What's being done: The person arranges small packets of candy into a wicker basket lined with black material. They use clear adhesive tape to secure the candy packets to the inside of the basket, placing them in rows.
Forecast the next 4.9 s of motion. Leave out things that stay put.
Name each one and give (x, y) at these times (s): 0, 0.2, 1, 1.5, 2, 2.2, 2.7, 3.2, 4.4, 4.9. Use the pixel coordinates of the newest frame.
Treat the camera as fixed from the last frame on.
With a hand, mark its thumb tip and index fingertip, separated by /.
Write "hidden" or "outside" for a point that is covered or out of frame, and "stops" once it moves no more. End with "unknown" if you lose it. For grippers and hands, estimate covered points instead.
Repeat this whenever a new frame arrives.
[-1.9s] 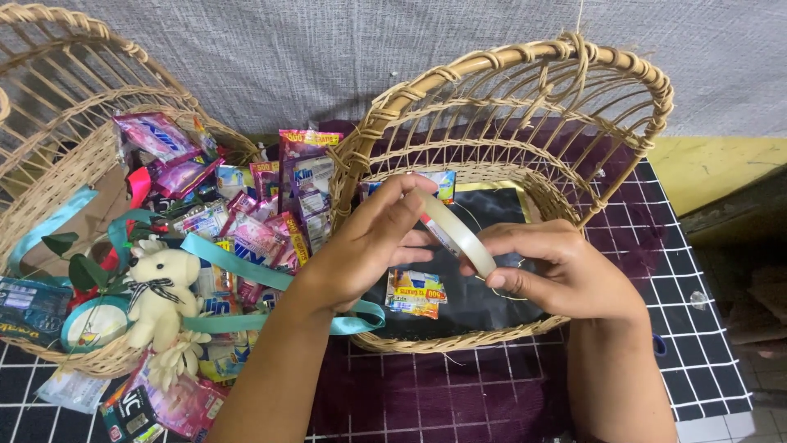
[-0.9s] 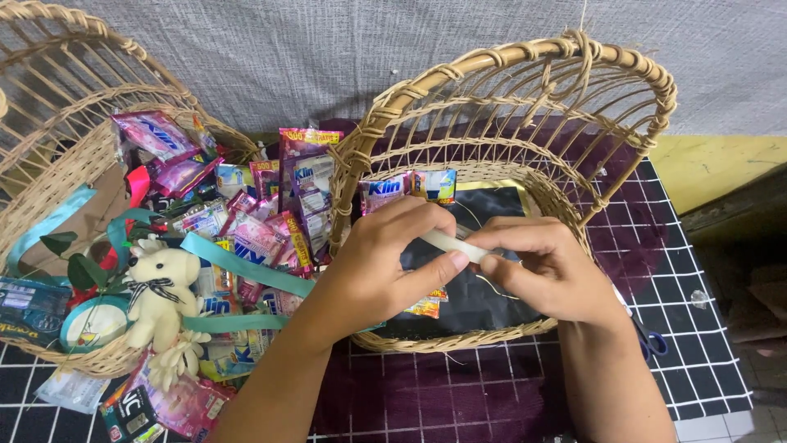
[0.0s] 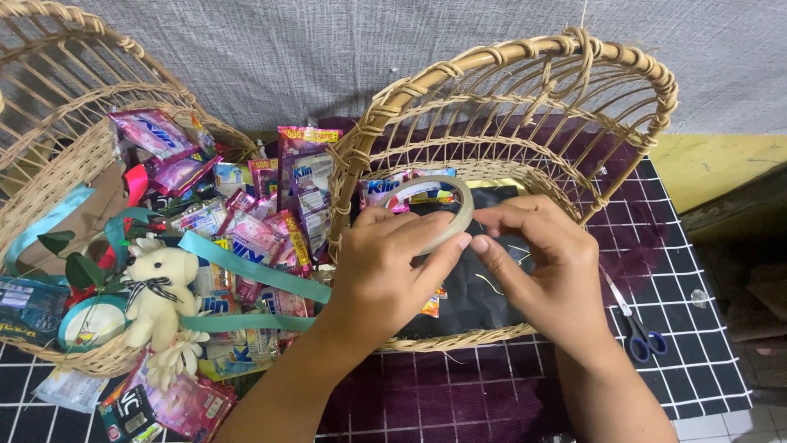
clear tape roll: (428, 215) (426, 214) (429, 213) (437, 217) (427, 208) (426, 207) (433, 217) (423, 216) (438, 242) (448, 238)
left hand: (457, 240)/(458, 226) (457, 237)/(455, 216) (466, 253)/(470, 228) (460, 249)/(473, 222) (451, 239)/(466, 211) (455, 238)/(468, 213) (460, 247)/(467, 216) (459, 238)/(461, 222) (471, 258)/(465, 236) (450, 261)/(469, 224)
right hand: (474, 245)/(479, 216) (472, 244)/(472, 236) (490, 234)/(492, 229) (498, 241)/(497, 232) (492, 226)/(491, 213) (489, 226)/(491, 215) (494, 231)/(494, 220) (485, 226)/(486, 232) (610, 255)/(608, 235) (652, 354)/(650, 317)

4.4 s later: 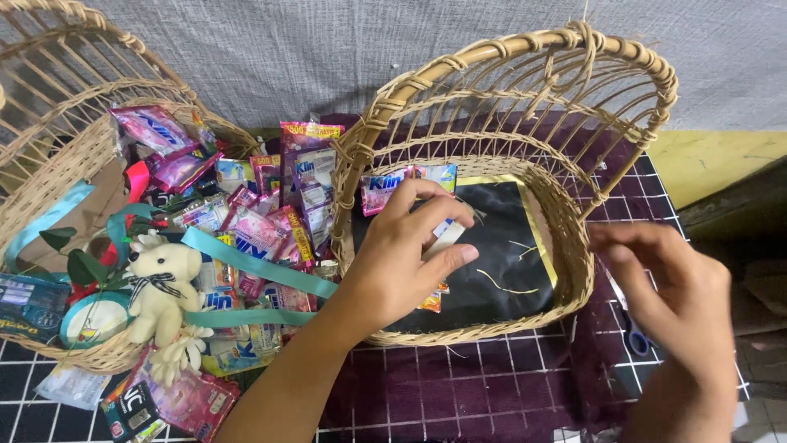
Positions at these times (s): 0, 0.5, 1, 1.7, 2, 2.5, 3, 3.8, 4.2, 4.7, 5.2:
clear tape roll: (440, 236) (460, 236) (460, 239) (485, 253) (488, 247) (506, 289) (501, 315) (487, 297) stops
blue-handled scissors: (628, 317) (627, 310) (685, 301) (542, 291) (543, 290) (649, 269) (631, 305) (653, 308) stops
white and blue Klin packet: (430, 298) (430, 298) (430, 298) (430, 298) (430, 298) (430, 298) (430, 298) (429, 293) (429, 291) (455, 244) (454, 221)
left hand: (473, 253)/(467, 231) (451, 255)/(470, 219) (454, 257)/(478, 222) (463, 273)/(496, 248) (464, 271)/(497, 253) (480, 296)/(533, 286) (496, 308)/(526, 285) (447, 259)/(464, 222) (417, 294)/(425, 262) (446, 261)/(433, 234) (477, 236)/(456, 192)
right hand: (610, 250)/(607, 230) (649, 349)/(648, 312) (683, 351)/(696, 301) (554, 343)/(549, 289) (560, 328)/(553, 289) (652, 320)/(672, 280) (654, 334)/(639, 310) (507, 254)/(509, 253) (503, 242)/(504, 227) (485, 230)/(502, 157) (477, 239)/(511, 149)

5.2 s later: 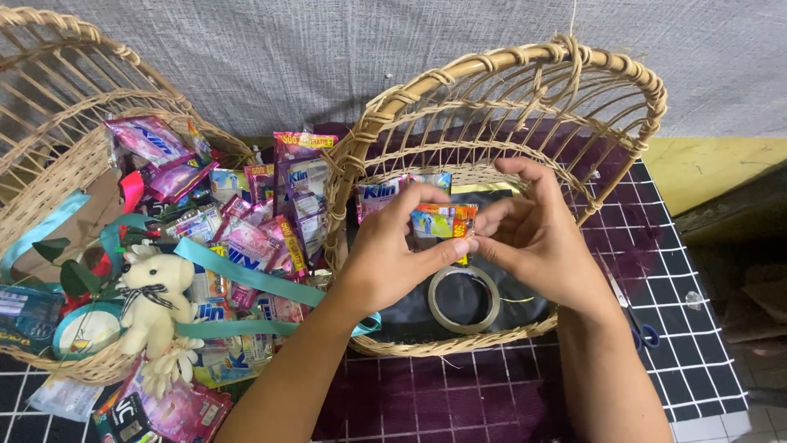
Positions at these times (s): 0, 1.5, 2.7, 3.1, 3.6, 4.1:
white and blue Klin packet: (444, 228) (439, 232) (443, 233) (444, 241) (457, 259) (440, 222)
left hand: (468, 243)/(448, 199) (458, 232)/(448, 205) (455, 232)/(454, 208) (457, 237)/(467, 225) (471, 257)/(477, 254) (452, 214)/(425, 200)
right hand: (470, 245)/(501, 156) (461, 238)/(469, 225) (474, 225)/(471, 216) (466, 233)/(463, 220) (473, 248)/(460, 221) (456, 235)/(455, 217)

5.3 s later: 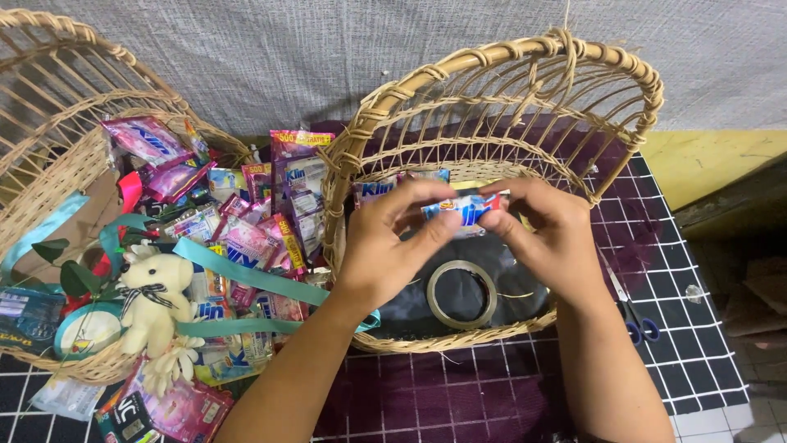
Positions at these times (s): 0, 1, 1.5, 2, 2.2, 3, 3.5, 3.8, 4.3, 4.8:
white and blue Klin packet: (462, 213) (480, 186) (463, 200) (446, 190) (445, 189) (458, 186) (476, 208) (462, 201) (466, 206) (473, 204)
left hand: (460, 217)/(457, 190) (427, 192)/(423, 167) (459, 220)/(424, 175) (437, 208)/(427, 189) (438, 208)/(430, 192) (445, 214)/(430, 182) (471, 226)/(455, 189) (455, 209)/(444, 204) (460, 214)/(446, 196) (465, 240)/(461, 203)
right hand: (479, 214)/(484, 194) (498, 180)/(500, 172) (488, 193)/(490, 179) (445, 237)/(452, 223) (453, 225)/(452, 227) (452, 214)/(475, 204) (466, 229)/(515, 162) (461, 235)/(496, 162) (452, 236)/(492, 164) (476, 220)/(490, 172)

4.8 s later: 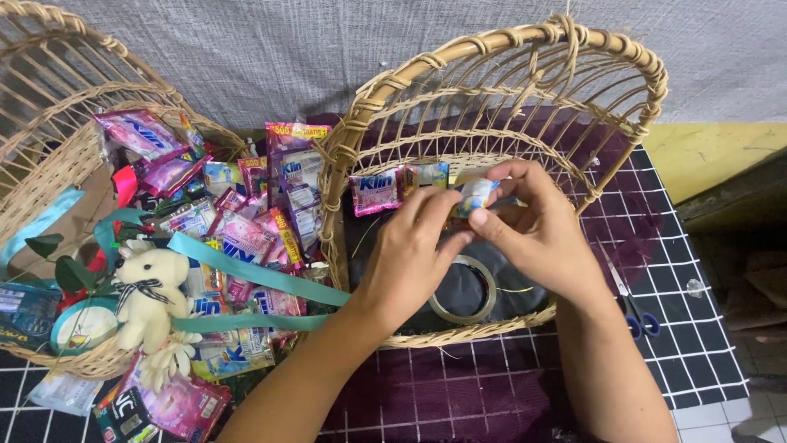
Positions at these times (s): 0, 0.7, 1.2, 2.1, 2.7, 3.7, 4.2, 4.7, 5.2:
white and blue Klin packet: (475, 198) (470, 177) stops
pink Klin packet with yellow strip: (296, 158) (296, 158) (296, 158) (270, 146) (253, 178) (183, 168) (362, 221) (453, 224) (465, 239)
purple and white packet: (304, 215) (304, 215) (304, 215) (294, 208) (284, 193) (307, 219) (312, 210) (316, 200) (316, 200)
left hand: (465, 236)/(461, 198) (383, 216)/(395, 177) (259, 165)/(258, 129) (243, 149)/(242, 146) (247, 180)/(232, 160) (174, 162)/(166, 167) (357, 210)/(360, 189) (438, 246)/(426, 186) (450, 243)/(457, 213)
right hand: (477, 215)/(491, 167) (508, 180)/(485, 161) (490, 176)/(490, 163) (488, 204)/(486, 189) (334, 246)/(347, 207) (332, 246)/(329, 228) (425, 248)/(410, 211) (462, 250)/(455, 225) (463, 256)/(462, 228)

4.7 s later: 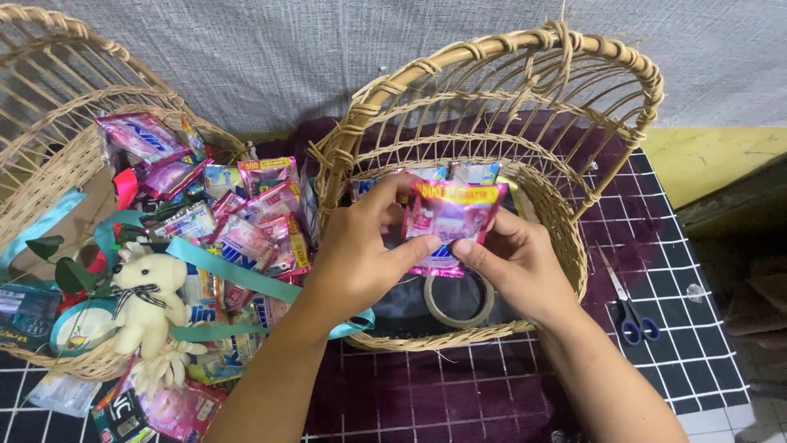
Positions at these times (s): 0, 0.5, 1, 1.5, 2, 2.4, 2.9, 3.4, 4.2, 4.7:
pink Klin packet with yellow strip: (449, 226) (461, 242) (455, 229) (457, 233) (456, 237) (461, 240) (456, 241) (450, 243) (472, 234) (467, 239)
left hand: (433, 248)/(422, 189) (445, 246)/(452, 216) (466, 278)/(437, 177) (459, 256)/(458, 220) (456, 248)/(456, 222) (468, 259)/(463, 218) (456, 248)/(464, 231) (456, 246)/(468, 236) (482, 260)/(476, 210) (454, 224)/(454, 220)
right hand: (458, 252)/(451, 228) (459, 258)/(458, 231) (460, 272)/(467, 251) (473, 257)/(487, 215) (467, 248)/(487, 224) (476, 243)/(494, 234) (472, 238)/(473, 232) (468, 241)/(464, 238) (481, 244)/(487, 225) (485, 231)/(483, 223)

